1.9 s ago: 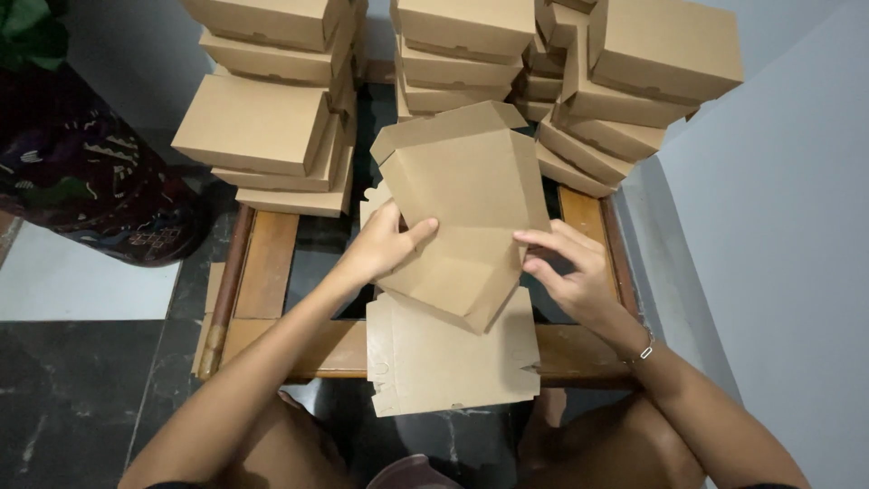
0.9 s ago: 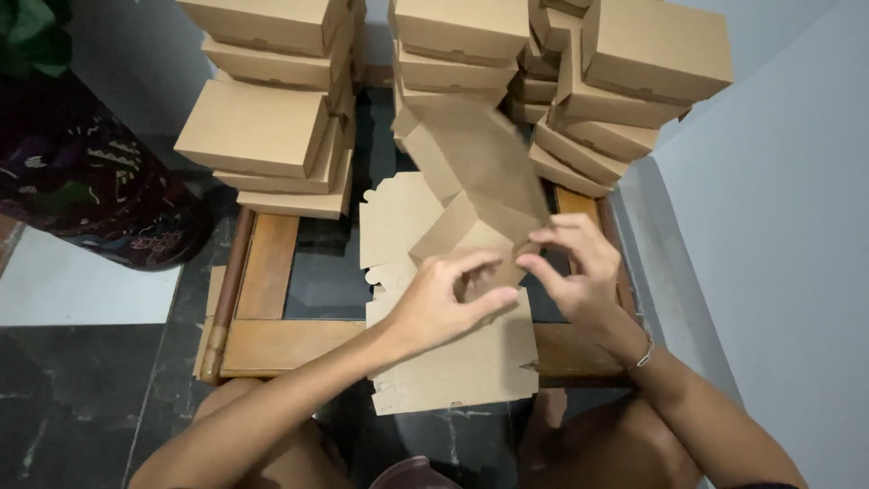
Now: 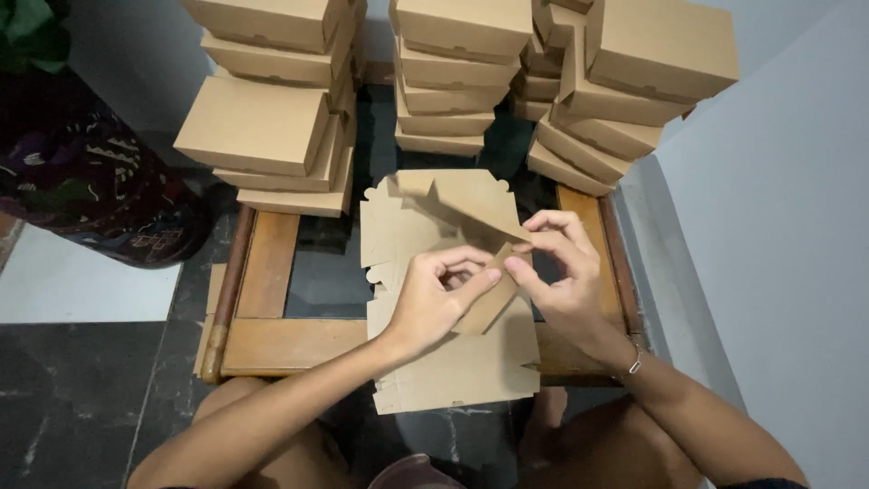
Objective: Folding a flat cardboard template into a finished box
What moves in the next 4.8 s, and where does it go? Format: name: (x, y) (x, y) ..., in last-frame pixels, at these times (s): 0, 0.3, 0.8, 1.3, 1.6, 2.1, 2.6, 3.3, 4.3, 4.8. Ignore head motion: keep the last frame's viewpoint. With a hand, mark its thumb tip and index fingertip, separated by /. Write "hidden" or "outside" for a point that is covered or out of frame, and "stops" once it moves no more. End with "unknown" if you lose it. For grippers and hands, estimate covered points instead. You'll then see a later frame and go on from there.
brown cardboard box with hinged lid: (468, 247) (469, 246) (482, 254) (494, 218) (472, 203) (445, 240) (439, 250) stops
left hand: (496, 278)/(502, 269) (496, 273)/(503, 266) (493, 283)/(500, 282) (496, 295)/(493, 293) (491, 278)/(492, 274) (489, 264)/(486, 260) (490, 279)/(471, 256) (504, 267)/(474, 274) (479, 245)/(476, 239) (465, 240)/(474, 231)
right hand: (507, 254)/(519, 248) (500, 257)/(508, 250) (520, 278)/(529, 233) (546, 251)/(582, 224) (526, 237)/(519, 223) (484, 260)/(492, 243) (493, 255)/(506, 256) (495, 259)/(504, 260) (492, 277)/(505, 240) (469, 309)/(497, 234)

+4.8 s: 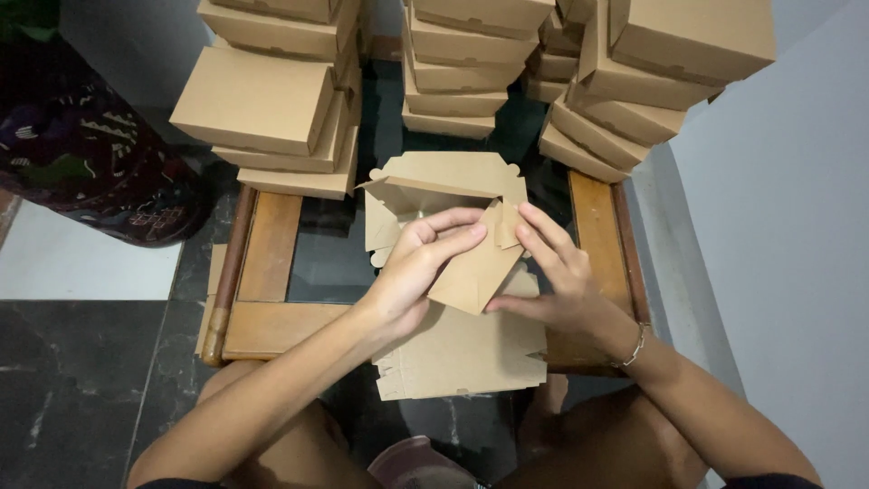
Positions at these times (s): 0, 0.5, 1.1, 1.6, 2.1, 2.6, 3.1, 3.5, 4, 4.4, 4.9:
brown cardboard box with hinged lid: (452, 238) (451, 229) (459, 215) (458, 216) (458, 220) (464, 217) (466, 215) (460, 216) (459, 213) (461, 217) (460, 222)
left hand: (481, 227)/(490, 217) (480, 224)/(494, 212) (497, 250)/(500, 196) (494, 248)/(500, 197) (477, 233)/(495, 194) (477, 231)/(498, 198) (482, 240)/(506, 204) (484, 240)/(505, 205) (493, 243)/(503, 199) (509, 282)/(510, 198) (497, 268)/(511, 203)
right hand: (481, 298)/(514, 221) (455, 302)/(524, 208) (470, 286)/(540, 193) (470, 287)/(534, 197) (499, 293)/(523, 202) (496, 268)/(534, 202) (502, 267)/(521, 230) (502, 267)/(518, 221) (494, 281)/(512, 220) (499, 279)/(523, 210) (499, 278)/(523, 212)

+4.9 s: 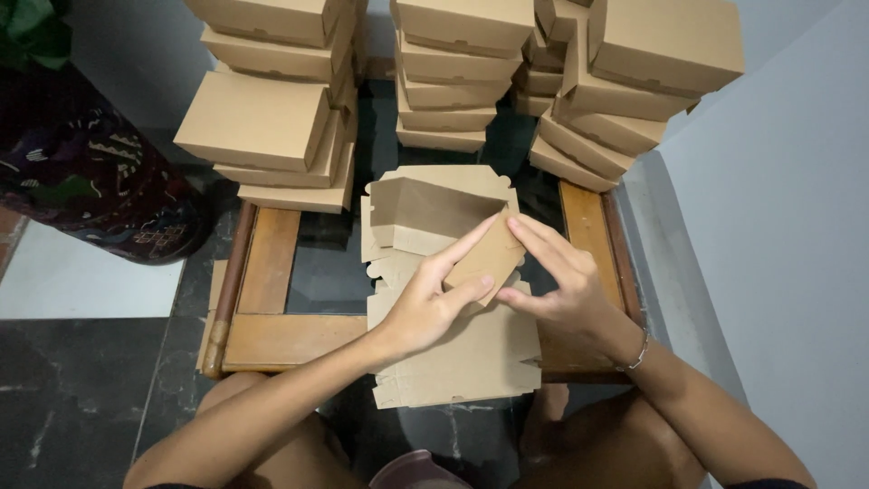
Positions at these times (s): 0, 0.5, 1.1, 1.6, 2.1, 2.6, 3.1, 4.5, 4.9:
left hand: (486, 278)/(498, 215) (480, 286)/(501, 220) (466, 282)/(498, 258) (477, 289)/(483, 289) (476, 295)/(475, 290) (464, 294)/(471, 295) (463, 285)/(463, 292) (469, 291)/(464, 302) (476, 296)/(467, 308)
right hand: (490, 287)/(510, 223) (509, 274)/(535, 204) (510, 263)/(524, 219) (526, 254)/(541, 216) (518, 260)/(526, 224) (517, 259)/(527, 230) (504, 275)/(522, 248) (499, 309)/(490, 290) (498, 313)/(492, 292)

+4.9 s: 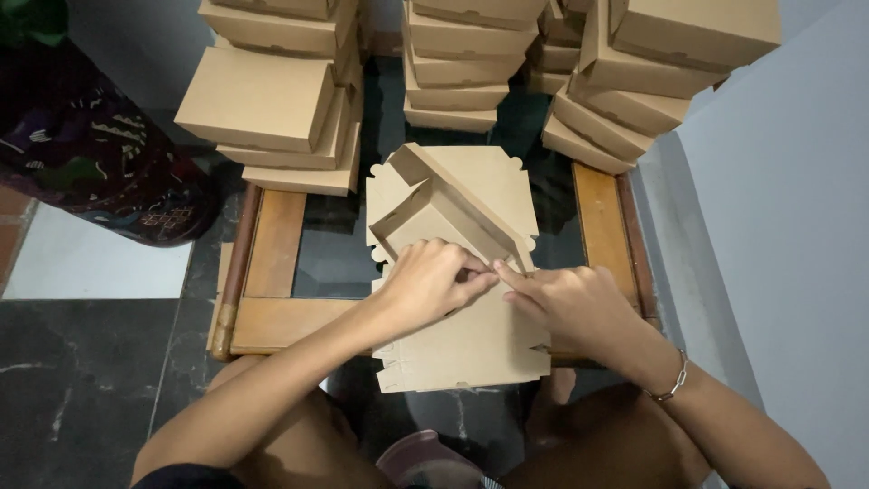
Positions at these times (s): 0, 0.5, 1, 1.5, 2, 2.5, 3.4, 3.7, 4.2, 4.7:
brown cardboard box with hinged lid: (448, 221) (452, 218) (481, 206) (485, 199) (484, 220) (499, 226) (498, 184) (488, 176) (479, 176) (472, 178)
left hand: (483, 280)/(474, 292) (483, 279)/(480, 285) (449, 191)/(447, 192) (434, 183)/(417, 144) (432, 178)/(432, 197) (442, 187)/(438, 177) (485, 234)/(487, 198) (485, 241)/(487, 198) (483, 242)/(486, 215) (484, 245)/(489, 220)
right hand: (506, 297)/(500, 277) (511, 291)/(503, 272) (512, 273)/(515, 259) (524, 248)/(523, 231) (555, 208)/(579, 164) (578, 256)/(595, 244) (535, 245)/(529, 245) (532, 251)/(529, 247) (521, 255)/(525, 243) (513, 256)/(513, 252)

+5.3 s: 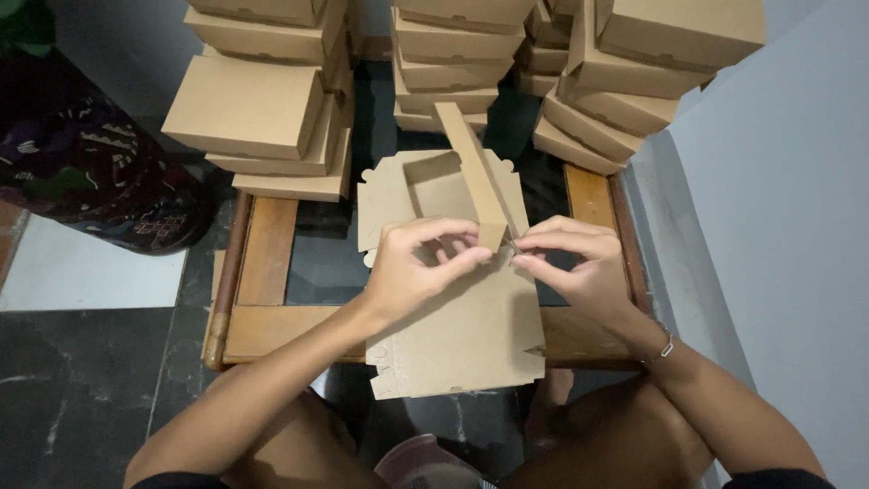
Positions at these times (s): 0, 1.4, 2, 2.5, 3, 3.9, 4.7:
brown cardboard box with hinged lid: (459, 194) (450, 203) (443, 218) (442, 222) (443, 225) (443, 233) (441, 234)
left hand: (486, 254)/(480, 238) (479, 246)/(476, 243) (488, 259)/(494, 255) (490, 265)/(492, 241) (478, 257)/(486, 250) (482, 269)/(488, 247) (485, 271)/(490, 255)

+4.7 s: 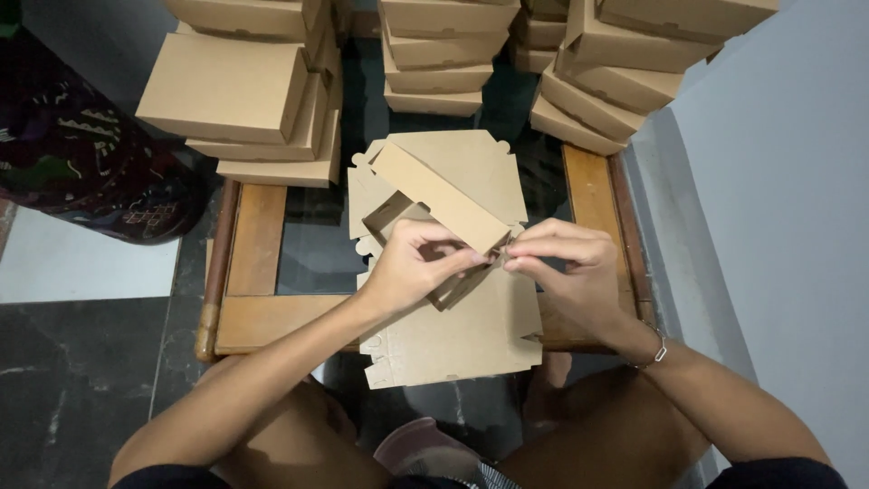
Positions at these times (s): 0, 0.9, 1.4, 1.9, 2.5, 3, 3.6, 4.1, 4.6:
brown cardboard box with hinged lid: (434, 221) (434, 215) (427, 208) (428, 210) (444, 208) (433, 233) (430, 242) (428, 248) (425, 256)
left hand: (480, 260)/(485, 243) (486, 249)/(480, 259) (479, 242)/(489, 250) (484, 246)/(489, 270) (480, 240)/(495, 232) (489, 270)/(488, 249) (486, 271)/(487, 262) (490, 271)/(480, 281) (478, 281)/(477, 263)
right hand: (505, 261)/(502, 253) (510, 253)/(508, 247) (506, 250)/(504, 249) (501, 258)/(501, 253) (501, 256)/(507, 249) (503, 265)/(507, 256) (503, 270)/(504, 262) (500, 278)/(501, 268) (511, 279)/(508, 267)

